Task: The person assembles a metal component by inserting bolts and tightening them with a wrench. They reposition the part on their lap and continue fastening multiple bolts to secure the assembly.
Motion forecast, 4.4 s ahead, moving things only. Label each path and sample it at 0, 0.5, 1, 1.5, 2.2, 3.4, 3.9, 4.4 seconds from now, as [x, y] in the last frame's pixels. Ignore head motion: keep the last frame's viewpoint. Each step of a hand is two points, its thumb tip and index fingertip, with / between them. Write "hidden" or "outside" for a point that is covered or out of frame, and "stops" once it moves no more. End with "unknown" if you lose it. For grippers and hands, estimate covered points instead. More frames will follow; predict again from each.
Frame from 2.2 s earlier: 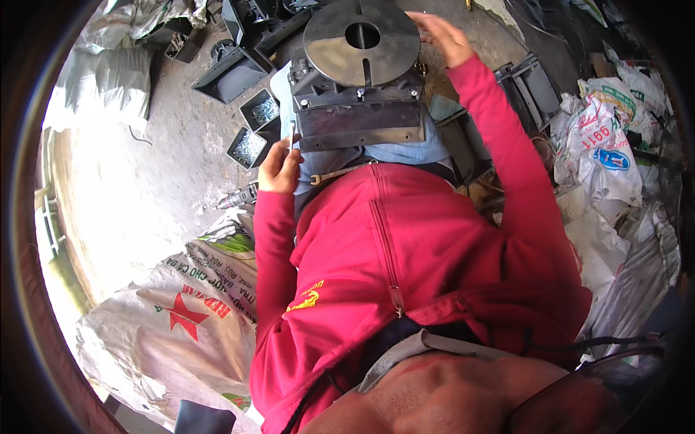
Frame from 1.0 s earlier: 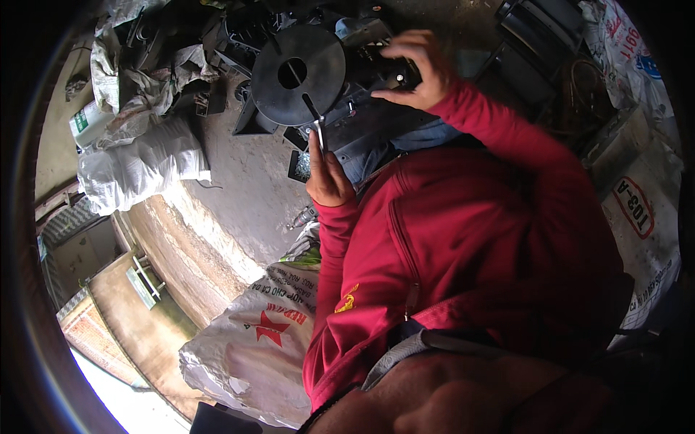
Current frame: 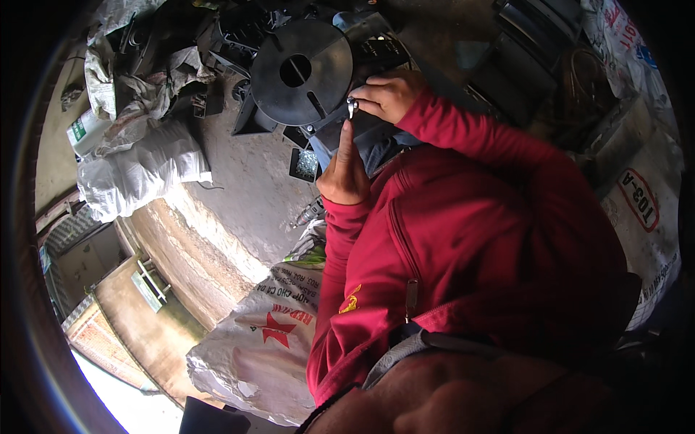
small silver wrench: [351, 115] [337, 131] [353, 116] [339, 114] [330, 124] [348, 117] [323, 129] [352, 156]
silver hex bolt: [352, 102] [349, 99] [352, 103] [346, 104] [347, 105] [351, 102] [364, 111] hidden
left hand: [348, 152]/[342, 123] [328, 161]/[325, 135] [349, 144]/[347, 119] [333, 144]/[333, 116] [331, 151]/[320, 125] [342, 152]/[336, 125] [335, 148]/[319, 127] [358, 165]/[358, 157]
right hand: [355, 104]/[355, 94] [385, 93]/[362, 8] [388, 90]/[353, 25] [385, 85]/[367, 20] [349, 107]/[349, 99] [358, 107]/[352, 95] [371, 113]/[357, 98] [402, 150]/[400, 148]

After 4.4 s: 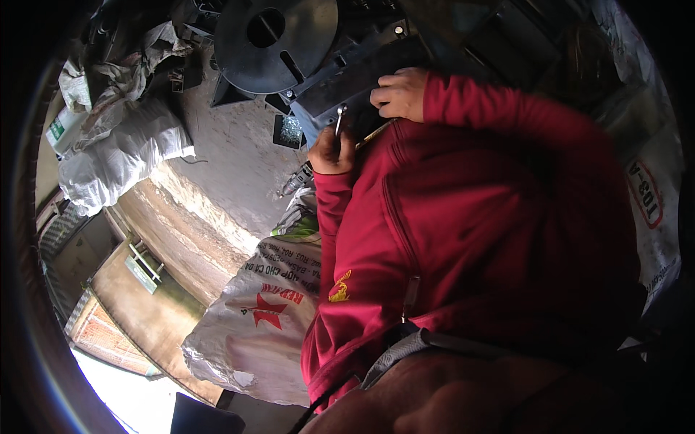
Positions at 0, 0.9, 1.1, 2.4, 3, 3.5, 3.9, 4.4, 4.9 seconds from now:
black metal assembly with slotted round disc: [320, 54] [320, 54] [320, 54] [320, 54] [317, 40] [313, 38] [313, 41] [313, 39] [320, 37]
small silver wrench: [339, 123] [366, 147] [364, 145] [338, 103] [337, 66] [333, 70] [327, 72] [333, 66] [337, 65]
silver hex bolt: hidden hidden hidden [362, 87] [357, 45] [349, 57] [341, 57] [341, 56] [348, 60]
left hand: [347, 132]/[346, 124] [366, 157]/[364, 142] [364, 164]/[359, 153] [358, 106]/[349, 94] [340, 67]/[328, 64] [341, 70]/[329, 66] [336, 97]/[314, 70] [332, 94]/[317, 66] [332, 98]/[322, 67]
right hand: [395, 117]/[392, 113] [396, 124]/[398, 116] [397, 121]/[400, 113] [370, 82]/[361, 84] [365, 55]/[355, 47] [349, 62]/[339, 49] [344, 63]/[337, 47] [346, 62]/[339, 46] [352, 61]/[352, 50]

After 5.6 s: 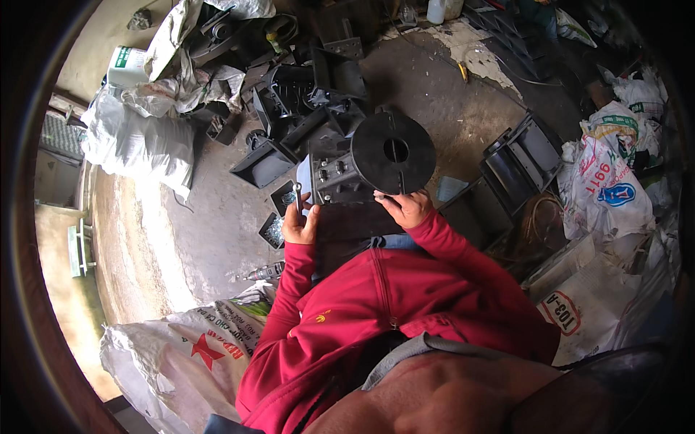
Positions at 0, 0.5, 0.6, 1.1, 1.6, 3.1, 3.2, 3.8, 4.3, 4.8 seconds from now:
black metal assembly with slotted round disc: [369, 176] [377, 189] [388, 183] [428, 153] [412, 114] [413, 100] [414, 101] [401, 150] [363, 152] [341, 159]
small silver wrench: [299, 200] [310, 178] [320, 175] [361, 144] [310, 15] outside outside [240, 42] [274, 199] [297, 219]
silver hex bolt: [380, 195] [456, 163] hidden hidden hidden hidden hidden hidden hidden hidden
long dark metal rod tool: hidden hidden hidden hidden hidden outside outside [276, 54] [300, 221] [308, 223]
left hand: [312, 206]/[304, 196] [315, 184]/[321, 186] [326, 183]/[328, 184] [370, 154]/[366, 164] [312, 20]/[314, 16] outside outside [256, 38]/[256, 38] [291, 194]/[296, 196] [309, 222]/[314, 206]
right hand: [378, 201]/[381, 193] [452, 163]/[456, 156] [442, 167]/[443, 156] [480, 120]/[476, 111] [446, 111]/[447, 117] [422, 102]/[421, 109] [422, 102]/[421, 110] [417, 120]/[411, 123] [363, 101]/[354, 100] [331, 119]/[322, 115]

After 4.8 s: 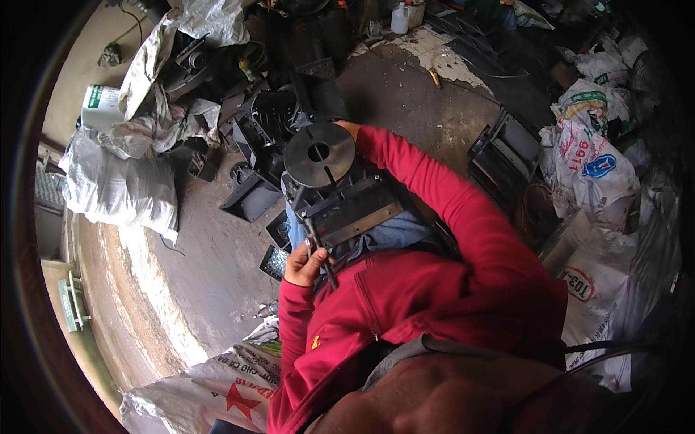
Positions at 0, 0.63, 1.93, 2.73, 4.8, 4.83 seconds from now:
small silver wrench: [308, 250] [301, 251] [330, 249] [322, 260] [313, 254] [312, 254]
silver hex bolt: hidden [360, 200] [340, 206] [342, 203] [334, 197] [334, 197]
long dark metal rod tool: [320, 252] [308, 237] [331, 223] [326, 226] [320, 220] [318, 221]
left hand: [322, 251]/[322, 233] [310, 251]/[306, 231] [328, 239]/[332, 212] [327, 239]/[323, 219] [314, 243]/[315, 214] [314, 245]/[313, 215]
right hand: [322, 143]/[312, 141] [362, 204]/[360, 194] [339, 212]/[348, 200] [341, 212]/[347, 194] [353, 209]/[358, 195] [359, 203]/[363, 181]

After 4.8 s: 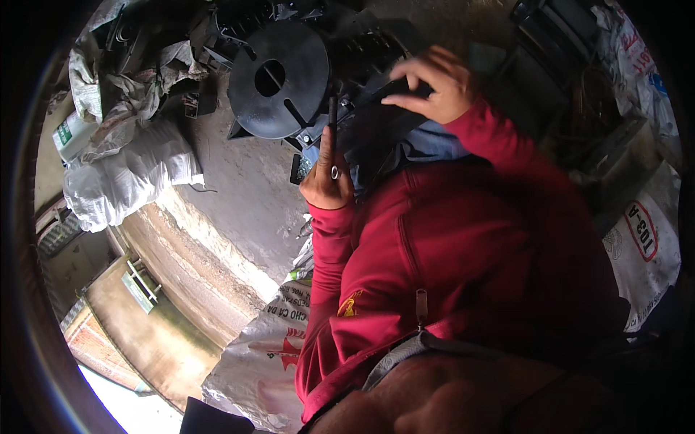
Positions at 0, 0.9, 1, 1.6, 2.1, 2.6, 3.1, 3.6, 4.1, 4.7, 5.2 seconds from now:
small silver wrench: [335, 174] [339, 171] [335, 188] [340, 173] [340, 178] [338, 166] [340, 171] [334, 190] [342, 186] [330, 170] [323, 188]
long dark metal rod tool: [332, 128] [335, 124] [326, 135] [334, 132] [328, 130] [343, 123] [346, 124] [330, 130] [339, 132] [337, 118] [322, 128]
left hand: [336, 157]/[324, 125] [335, 151]/[320, 124] [333, 155]/[315, 130] [336, 148]/[319, 122] [335, 153]/[318, 130] [339, 144]/[335, 117] [340, 149]/[333, 121] [332, 156]/[320, 128] [325, 151]/[320, 128] [323, 142]/[326, 118] [322, 150]/[315, 126]
right hand: [384, 95]/[383, 66] [376, 89]/[359, 34] [377, 89]/[360, 33] [377, 87]/[361, 32] [379, 88]/[365, 31] stops

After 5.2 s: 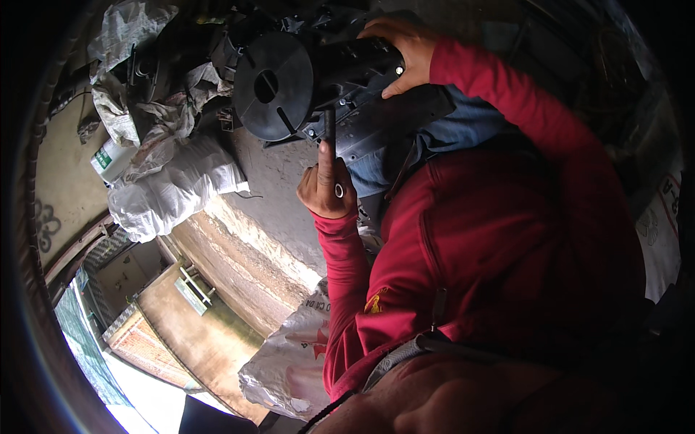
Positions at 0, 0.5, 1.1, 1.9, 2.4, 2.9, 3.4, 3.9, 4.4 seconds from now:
black metal assembly with slotted round disc: [331, 91] [330, 92] [332, 90] [337, 87] [339, 78] [341, 77] [344, 76] [345, 73] [334, 81]
small silver wrench: [339, 192] [358, 202] [352, 169] [346, 169] [342, 186] [351, 169] [360, 156] [349, 171] [357, 162]
long dark metal rod tool: [330, 137] [345, 151] [353, 124] [343, 124] [328, 136] [344, 123] [352, 123] [342, 122] [351, 120]
left hand: [336, 157]/[320, 137] [342, 165]/[326, 145] [349, 151]/[345, 126] [349, 146]/[330, 126] [350, 149]/[329, 127] [353, 148]/[333, 125] [363, 139]/[342, 115] [353, 148]/[332, 126] [360, 142]/[342, 120]

